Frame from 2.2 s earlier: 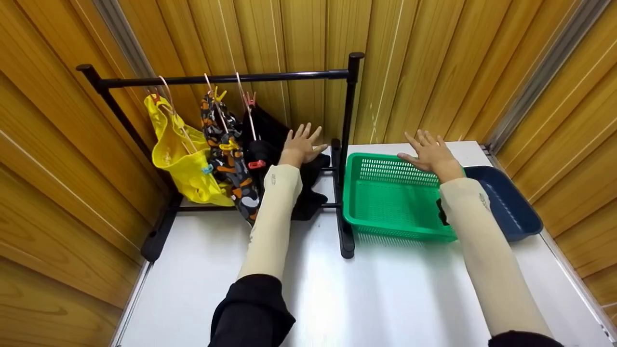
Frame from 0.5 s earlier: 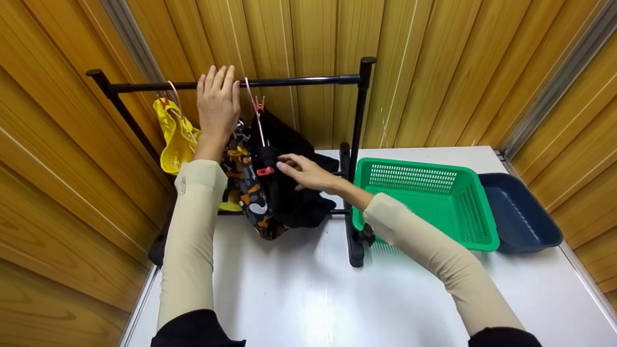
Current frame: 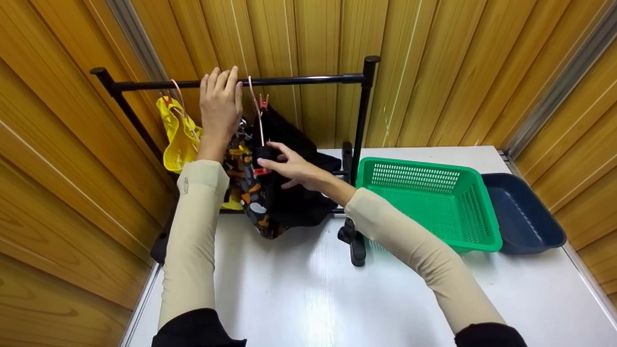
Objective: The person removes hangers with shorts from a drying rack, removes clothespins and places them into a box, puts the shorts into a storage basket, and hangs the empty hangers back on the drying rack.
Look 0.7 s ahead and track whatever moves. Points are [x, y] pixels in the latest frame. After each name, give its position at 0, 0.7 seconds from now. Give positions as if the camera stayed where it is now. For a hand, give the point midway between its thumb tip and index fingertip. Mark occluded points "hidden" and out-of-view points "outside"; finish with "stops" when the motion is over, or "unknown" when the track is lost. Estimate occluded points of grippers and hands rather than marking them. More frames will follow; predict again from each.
pink wire hanger: [259, 118] [274, 117]
red clothespin: [262, 172] [281, 168]
right hand: [268, 155] [280, 158]

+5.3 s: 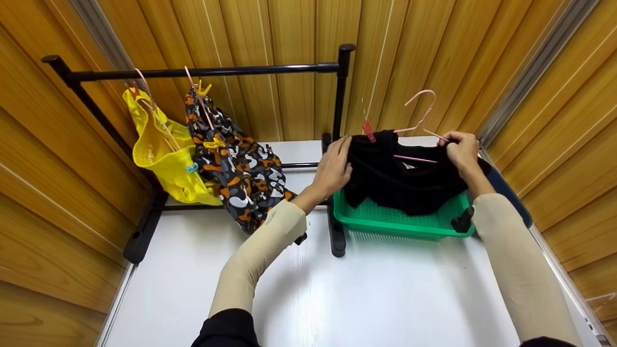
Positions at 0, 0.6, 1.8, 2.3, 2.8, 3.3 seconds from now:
black shorts: [405, 175] [406, 183] [390, 190] stops
pink wire hanger: [417, 137] [422, 147] [390, 166] [389, 163] stops
red clothespin: [368, 131] [370, 154] [344, 167] [343, 164] stops
left hand: [354, 152] [359, 161] [332, 174] stops
right hand: [449, 147] [454, 153] [424, 178] [436, 181] [437, 175] [443, 173]

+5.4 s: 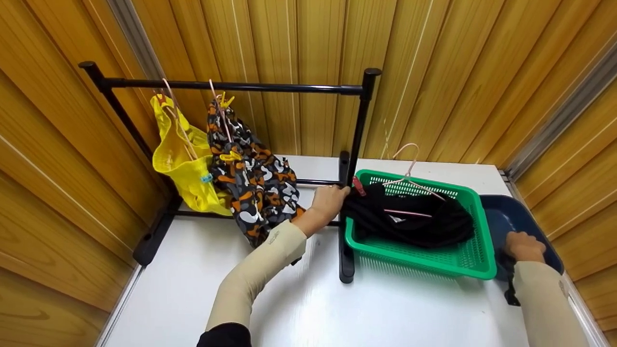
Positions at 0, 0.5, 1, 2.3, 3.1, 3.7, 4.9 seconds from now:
red clothespin: [359, 186] [358, 185] [358, 185] [362, 188] [369, 179] [409, 208] hidden

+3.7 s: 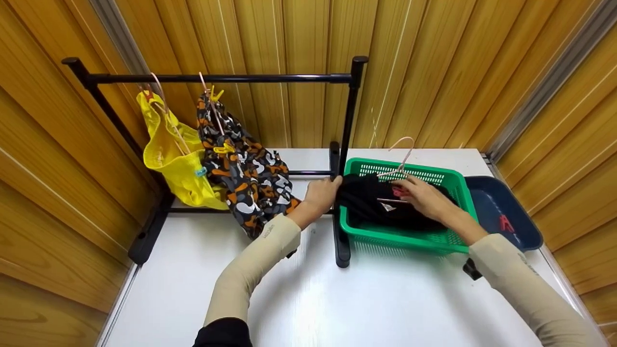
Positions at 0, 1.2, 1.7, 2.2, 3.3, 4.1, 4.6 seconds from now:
black shorts: [393, 203] [397, 202] [398, 202] [400, 202] [408, 191] [404, 192] [395, 199]
pink wire hanger: [399, 175] [400, 177] [400, 176] [401, 178] [403, 158] [402, 157] [410, 163]
left hand: [340, 189] [339, 189] [340, 188] [365, 185] [368, 169] [369, 169] [378, 171]

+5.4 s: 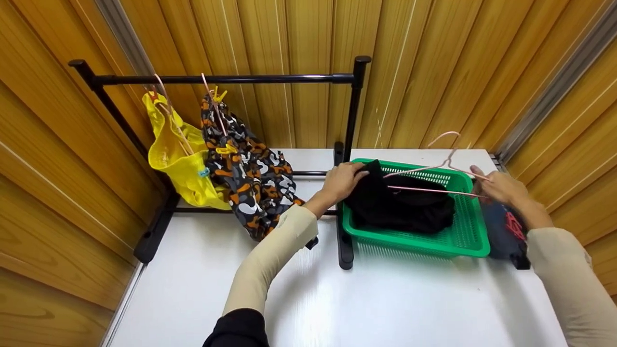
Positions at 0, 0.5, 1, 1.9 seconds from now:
pink wire hanger: [445, 174] [475, 175] [476, 176] [431, 176]
left hand: [373, 173] [376, 154] [390, 227] [285, 72]
right hand: [478, 186] [521, 191] [526, 195] [467, 199]

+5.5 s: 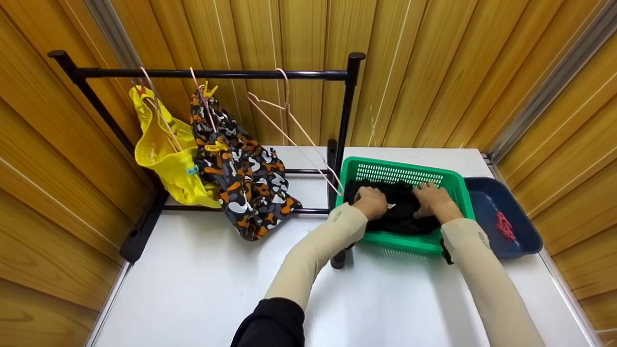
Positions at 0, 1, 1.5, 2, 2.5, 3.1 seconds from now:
left hand: [382, 207] [381, 190] [382, 200] unknown
right hand: [420, 206] [436, 207] [418, 203] stops

